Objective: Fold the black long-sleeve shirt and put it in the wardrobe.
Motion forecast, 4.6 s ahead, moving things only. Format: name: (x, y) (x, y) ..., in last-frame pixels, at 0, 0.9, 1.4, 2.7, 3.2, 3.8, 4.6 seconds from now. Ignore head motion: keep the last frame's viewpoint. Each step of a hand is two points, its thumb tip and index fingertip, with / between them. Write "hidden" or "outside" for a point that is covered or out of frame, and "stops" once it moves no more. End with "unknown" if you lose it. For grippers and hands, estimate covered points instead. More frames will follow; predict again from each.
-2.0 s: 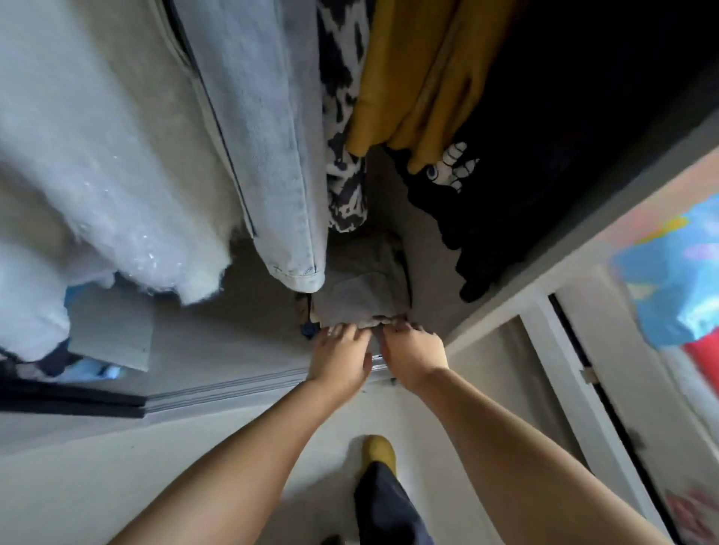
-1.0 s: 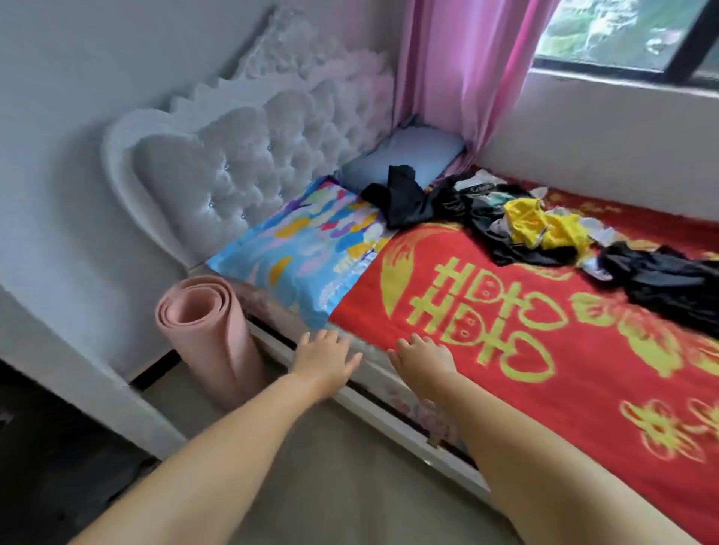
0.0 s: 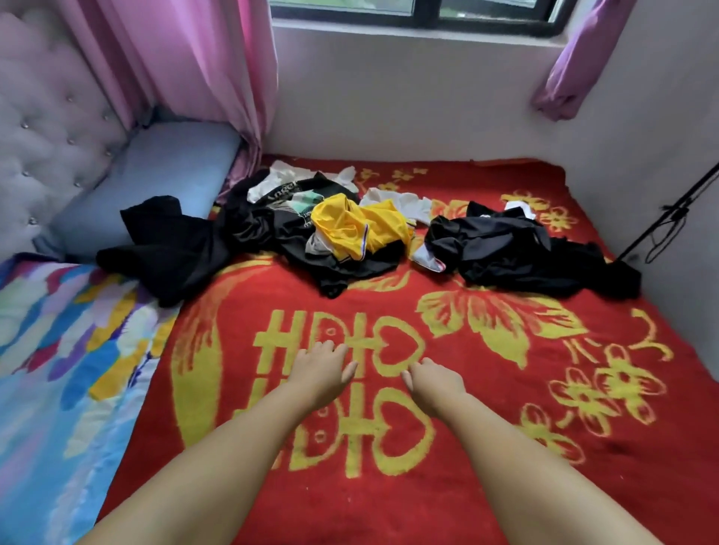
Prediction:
black shirt with gray patch: (329, 281) (322, 280) (324, 301) (369, 316) (349, 300) (380, 303) (358, 294)
left hand: (356, 359)/(344, 349) (317, 342)/(314, 329) (317, 342)/(313, 330) (355, 321)/(360, 334) (320, 282)/(319, 279) (324, 223)/(336, 231) (337, 242)/(351, 239)
right hand: (403, 367)/(413, 372) (334, 290)/(329, 277) (327, 323)/(328, 329) (357, 284)/(360, 286) (419, 203)/(424, 229) (454, 261)/(456, 270) (427, 117)/(416, 134)

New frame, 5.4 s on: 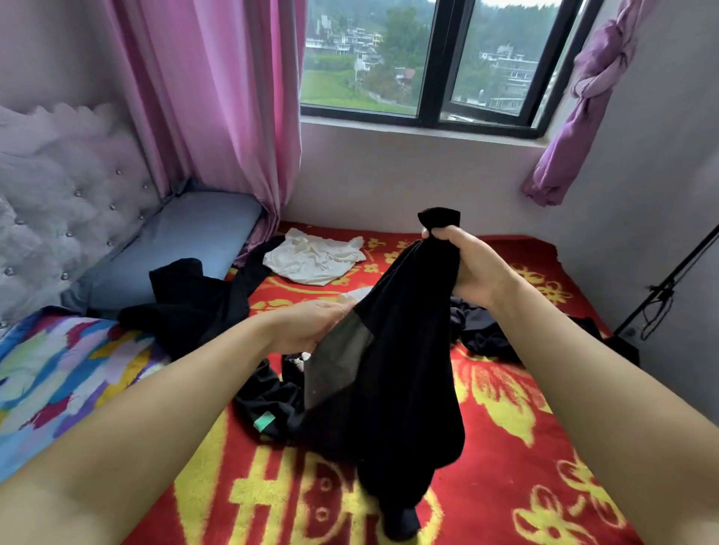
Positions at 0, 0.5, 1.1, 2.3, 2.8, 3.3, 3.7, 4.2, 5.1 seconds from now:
black shirt with gray patch: (399, 365) (413, 406) (369, 401) (392, 415) (400, 369) (399, 378) (366, 396) (402, 374) (407, 345)
left hand: (358, 313)/(368, 328) (378, 350)/(367, 362) (393, 348)/(403, 345) (390, 323)/(387, 338) (351, 308)/(341, 314) (358, 269)/(371, 255) (415, 317)/(455, 301) (365, 327)/(373, 326) (328, 239)/(335, 241)
right hand: (427, 231)/(423, 239) (465, 213)/(463, 243) (397, 328)/(378, 346) (449, 323)/(439, 325) (487, 298)/(472, 302) (465, 338)/(465, 357) (400, 343)/(388, 314) (455, 282)/(476, 295) (523, 282)/(520, 288)

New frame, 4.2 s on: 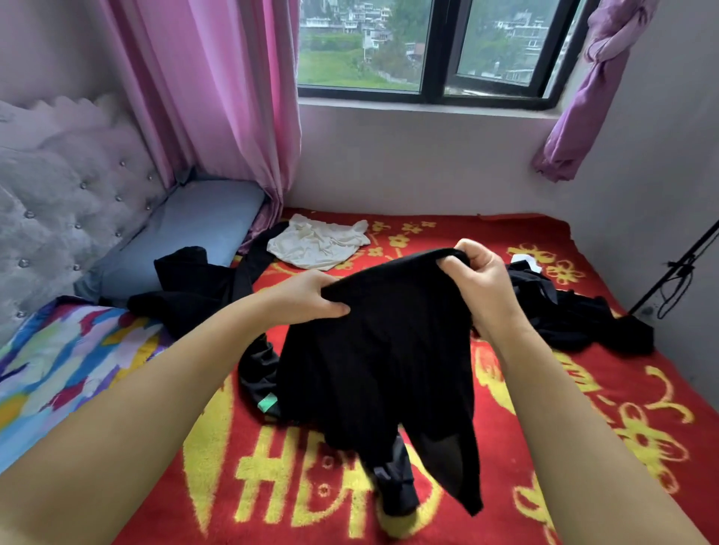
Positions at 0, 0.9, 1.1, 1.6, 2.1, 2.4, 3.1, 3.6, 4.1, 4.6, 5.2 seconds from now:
black shirt with gray patch: (384, 354) (391, 326) (371, 339) (402, 364) (411, 321) (396, 316) (362, 377) (377, 337) (345, 352) (383, 324) (390, 328)
left hand: (349, 309)/(357, 307) (304, 219)/(312, 221) (343, 208)/(351, 222) (375, 265)/(375, 261) (335, 273)/(344, 287) (336, 220)/(359, 228) (371, 266)/(368, 283) (359, 255)/(374, 259) (385, 234)/(389, 231) (284, 271)/(285, 274) (281, 230)/(296, 233)
right hand: (438, 260)/(458, 272) (515, 259)/(512, 265) (464, 282)/(457, 281) (431, 228)/(428, 225) (480, 193)/(482, 188) (479, 226)/(477, 222) (407, 263)/(396, 261) (411, 255)/(395, 254) (383, 239)/(379, 222) (486, 208)/(492, 229) (499, 253)/(495, 268)

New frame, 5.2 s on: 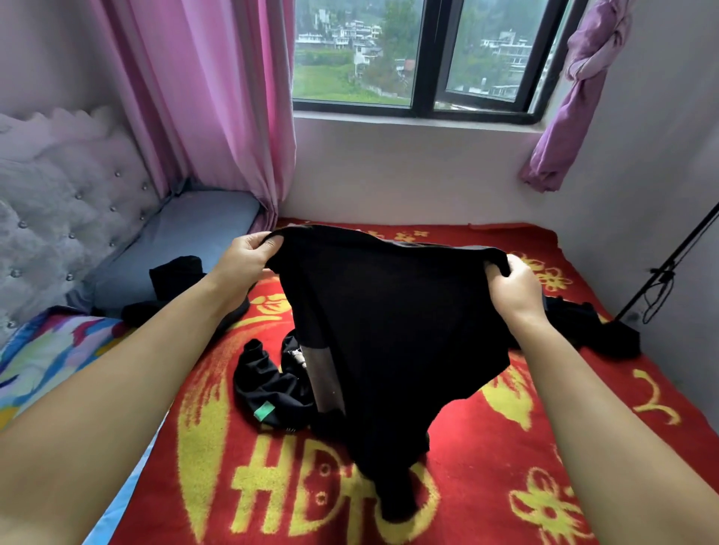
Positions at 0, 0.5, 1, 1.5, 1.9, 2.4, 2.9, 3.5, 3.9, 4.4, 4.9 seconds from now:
black shirt with gray patch: (388, 331) (396, 319) (486, 315) (561, 343) (600, 411) (600, 437) (598, 415) (549, 361) (561, 368) (607, 377) (583, 354)
left hand: (282, 238)/(296, 241) (316, 213)/(327, 215) (482, 175)/(499, 181) (580, 210)/(589, 213) (635, 357)/(611, 352) (583, 337)/(597, 334) (566, 332)/(571, 336) (433, 300)/(459, 296) (459, 276)/(485, 280) (498, 297)/(523, 300) (493, 234)/(487, 243)
right hand: (490, 259)/(486, 273) (497, 213)/(503, 240) (571, 280)/(574, 280) (531, 349)/(515, 358) (629, 250)/(615, 247) (598, 352)/(582, 355) (594, 303)/(577, 306) (670, 286)/(637, 287) (663, 303)/(623, 298) (669, 283)/(661, 288) (699, 224)/(680, 225)

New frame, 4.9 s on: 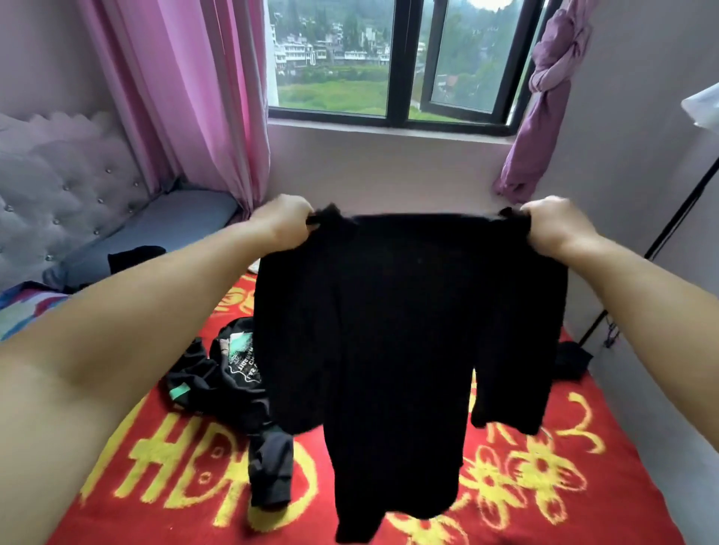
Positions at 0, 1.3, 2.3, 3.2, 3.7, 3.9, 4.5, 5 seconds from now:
black shirt with gray patch: (399, 348) (403, 481) (409, 420) (383, 452) (386, 438) (407, 394) (425, 419) (424, 310)
left hand: (315, 225)/(308, 234) outside (353, 469)/(353, 484) (374, 486)/(378, 500) (341, 448)/(354, 451) (345, 369)/(356, 375) (363, 373)/(363, 383) (361, 307)/(365, 316)
right hand: (530, 227)/(518, 228) outside (444, 490)/(433, 453) (408, 410)/(417, 393) (408, 399)/(404, 405) (438, 345)/(427, 352) (467, 380)/(464, 387) (473, 311)/(469, 311)

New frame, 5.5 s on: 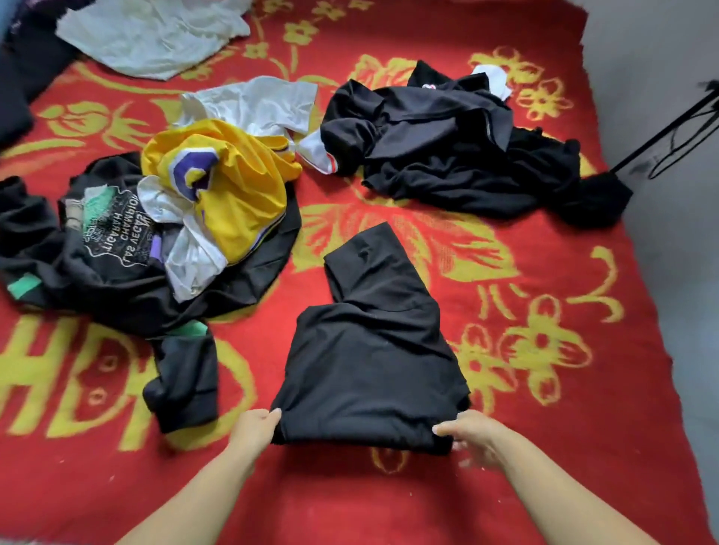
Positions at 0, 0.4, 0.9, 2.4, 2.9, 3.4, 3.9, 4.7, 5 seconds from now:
black shirt with gray patch: (371, 360) (372, 355) (371, 358) (382, 380) (434, 389) (431, 379) (445, 344) outside hidden
left hand: (274, 415)/(272, 432) (339, 279)/(320, 269) (355, 270)/(359, 265) (328, 338)/(334, 333) (414, 332)/(445, 314) (386, 352)/(437, 365) (391, 331)/(440, 318) outside unknown
right hand: (435, 441)/(440, 436) (404, 269)/(421, 251) (403, 272)/(391, 265) (345, 415)/(343, 410) (458, 441)/(486, 405) (387, 420)/(434, 383) (466, 393)/(450, 334) (114, 440)/outside unknown

